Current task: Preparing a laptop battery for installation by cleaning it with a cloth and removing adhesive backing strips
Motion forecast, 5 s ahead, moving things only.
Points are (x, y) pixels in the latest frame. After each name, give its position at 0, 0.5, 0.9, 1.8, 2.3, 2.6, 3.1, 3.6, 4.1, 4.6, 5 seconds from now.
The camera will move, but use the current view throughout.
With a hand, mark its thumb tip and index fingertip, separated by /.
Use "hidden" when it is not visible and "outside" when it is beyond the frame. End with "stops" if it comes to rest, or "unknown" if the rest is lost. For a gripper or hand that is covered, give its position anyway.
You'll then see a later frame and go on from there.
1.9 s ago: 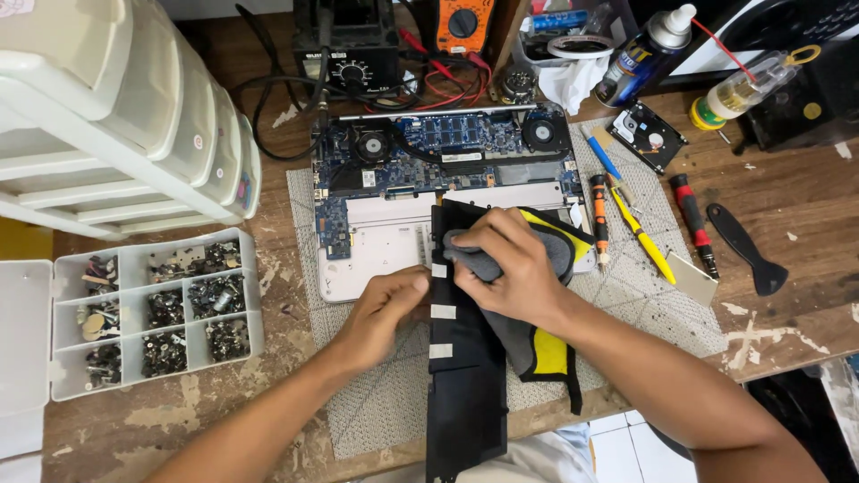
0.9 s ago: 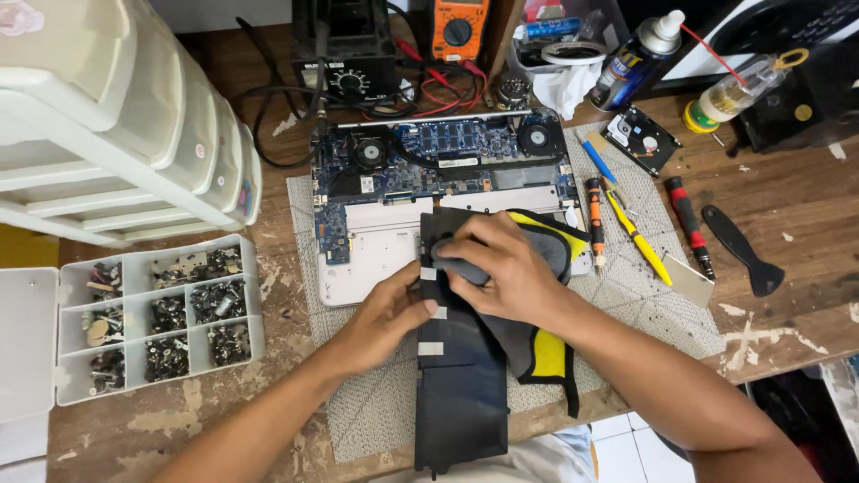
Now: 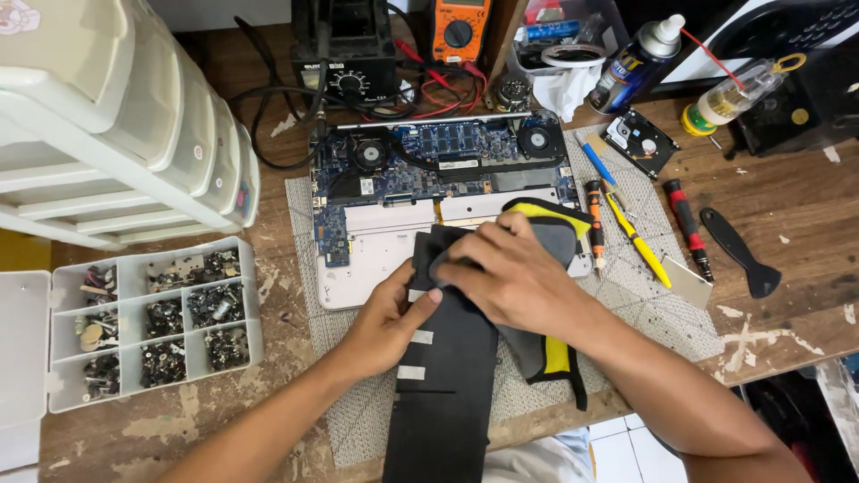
black laptop battery: (446, 362) (438, 374) (437, 368) (428, 342) (422, 327) (411, 319) (419, 343) (426, 348) (424, 363) (423, 354) (424, 325)
gray and yellow cloth: (540, 290) (553, 271) (548, 270) (561, 288) (542, 302) (533, 297) (530, 271) (538, 282) (528, 268) (673, 298) (533, 302)
left hand: (433, 294)/(450, 269) (437, 312)/(456, 285) (441, 311)/(462, 279) (401, 279)/(408, 246) (386, 271)/(387, 239) (372, 265)/(373, 248) (386, 277)/(392, 257) (399, 283)/(409, 260) (408, 308)/(425, 287) (425, 289)/(427, 262) (396, 256)/(405, 260)
right hand: (452, 279)/(445, 279) (471, 236)/(469, 237) (472, 248)/(465, 244) (510, 239)/(505, 234) (487, 262)/(475, 257) (479, 274)/(463, 274) (525, 207)/(511, 200) (529, 221)/(500, 216) (506, 214)/(499, 206) (670, 245)/(657, 233) (494, 247)/(484, 241)

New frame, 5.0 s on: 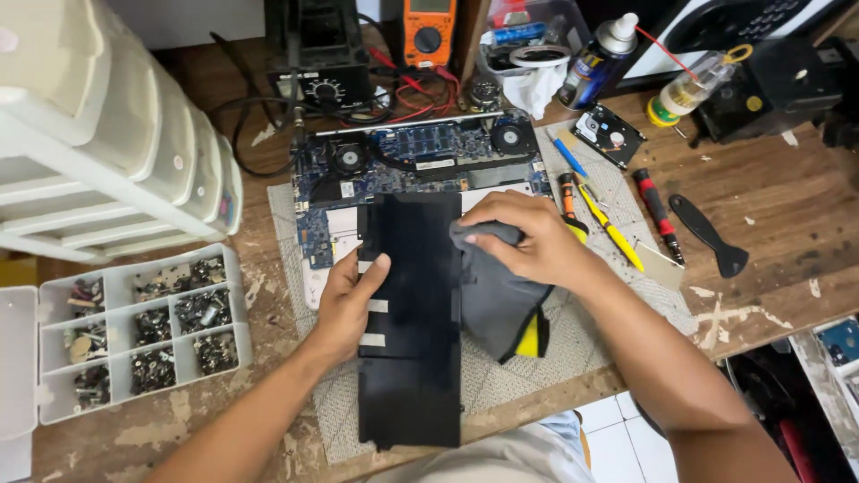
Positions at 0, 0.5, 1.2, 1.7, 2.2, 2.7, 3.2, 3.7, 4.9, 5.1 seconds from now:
black laptop battery: (409, 318) (419, 302) (407, 263) (406, 267) (409, 275) (410, 281) (421, 284) stops
gray and yellow cloth: (506, 284) (497, 275) (492, 271) (496, 278) (492, 276) (496, 277) (509, 299) (492, 283) (475, 283) (482, 287)
left hand: (378, 253)/(388, 256) (362, 257)/(379, 281) (402, 277)/(396, 249) (390, 259)/(385, 236) (401, 267)/(393, 233) (380, 259)/(394, 238) (398, 271)/(407, 242) (409, 288)/(406, 244) (418, 292)/(424, 263) (414, 289)/(418, 257)
right hand: (467, 235)/(457, 229) (463, 222)/(457, 213) (473, 218)/(476, 208) (450, 242)/(437, 242) (441, 242)/(435, 235) (435, 241)/(430, 234) (476, 260)/(462, 252) (420, 270)/(412, 258) (391, 263)/(380, 258) (390, 286)/(385, 287)

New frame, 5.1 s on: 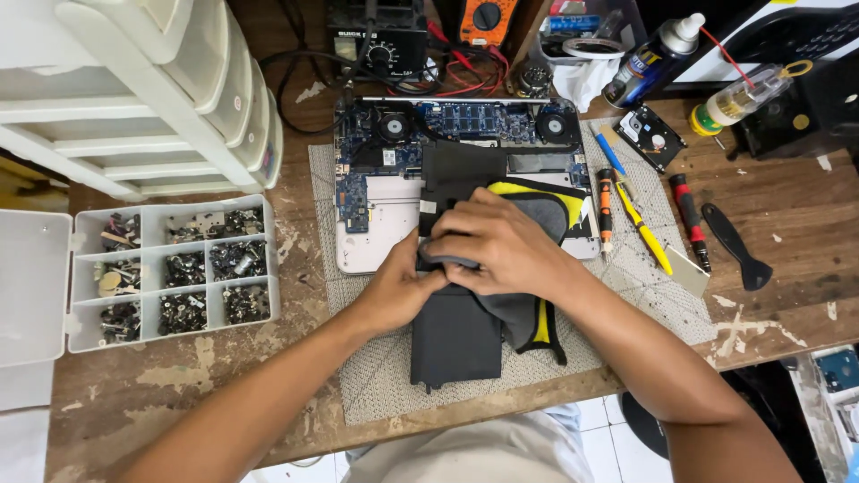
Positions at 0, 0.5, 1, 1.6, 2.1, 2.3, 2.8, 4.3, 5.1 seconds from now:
black laptop battery: (459, 266) (461, 259) (459, 259) (469, 256) (468, 257) (467, 260) (469, 257) (459, 289) (472, 292)
gray and yellow cloth: (529, 268) (538, 270) (539, 271) (547, 268) (548, 268) (546, 269) (545, 270) (540, 275) (534, 274)
left hand: (452, 265)/(460, 234) (428, 246)/(460, 212) (407, 227)/(446, 199) (441, 282)/(472, 226) (453, 281)/(467, 232) (436, 253)/(460, 227) (430, 239)/(450, 227) (408, 221)/(423, 259) (445, 254)/(448, 245)
right hand: (435, 258)/(430, 259) (452, 249)/(447, 242) (446, 284)/(445, 290) (491, 252)/(470, 259) (488, 248)/(473, 257) (486, 249)/(471, 257) (481, 247)/(468, 253) (470, 264)/(455, 270) (466, 240)/(455, 236)

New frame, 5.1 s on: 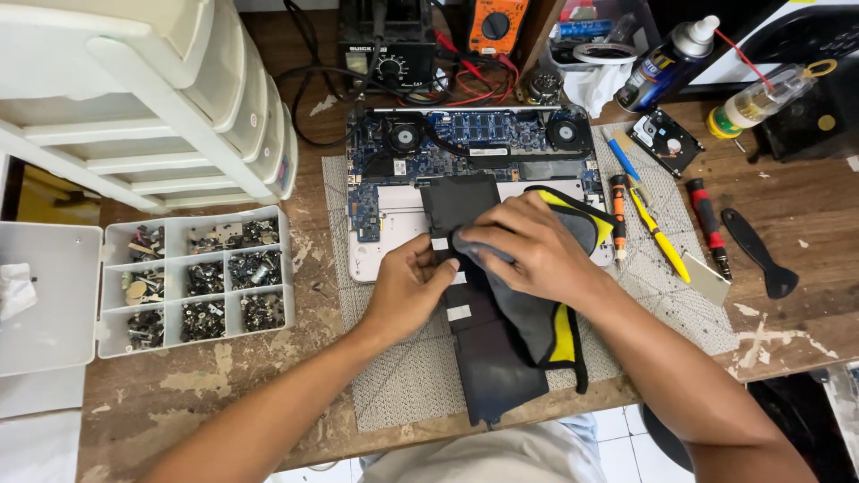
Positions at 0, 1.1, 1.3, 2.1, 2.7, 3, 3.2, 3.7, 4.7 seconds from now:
black laptop battery: (482, 299) (482, 285) (482, 276) (473, 276) (481, 238) (485, 237) (485, 231) stops
gray and yellow cloth: (544, 282) (550, 278) (561, 288) (544, 298) (552, 290) (543, 289) (545, 285) (548, 287) (541, 302)
left hand: (455, 262)/(458, 253) (462, 269)/(466, 228) (461, 265)/(468, 228) (450, 247)/(454, 225) (436, 285)/(443, 214) (451, 292)/(448, 217) (451, 287)/(447, 211) stops
right hand: (475, 248)/(464, 244) (483, 227)/(478, 215) (477, 286)/(474, 283) (447, 306)/(451, 311) (449, 263)/(449, 255) (454, 247)/(452, 238) (453, 254)/(448, 249) (462, 252)/(455, 249) (455, 253)/(456, 240)

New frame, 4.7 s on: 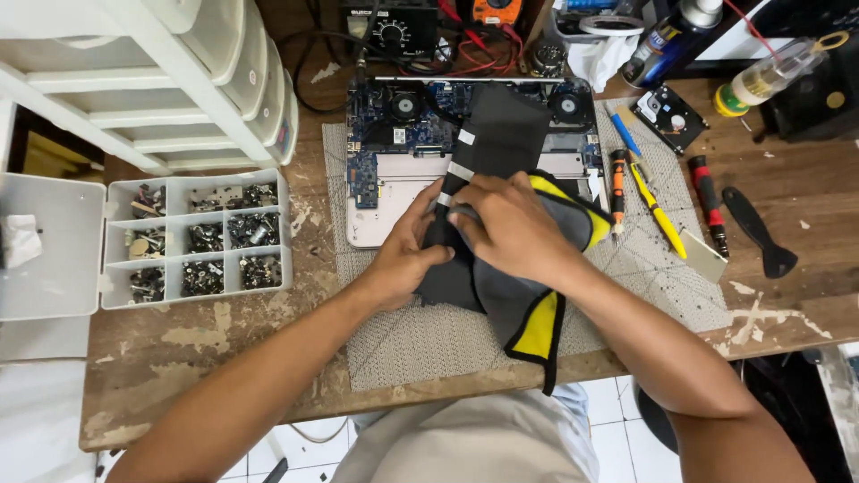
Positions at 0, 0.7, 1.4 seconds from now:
right hand: (452, 221)/(453, 209) (474, 230)/(476, 219) (477, 218)/(472, 206)

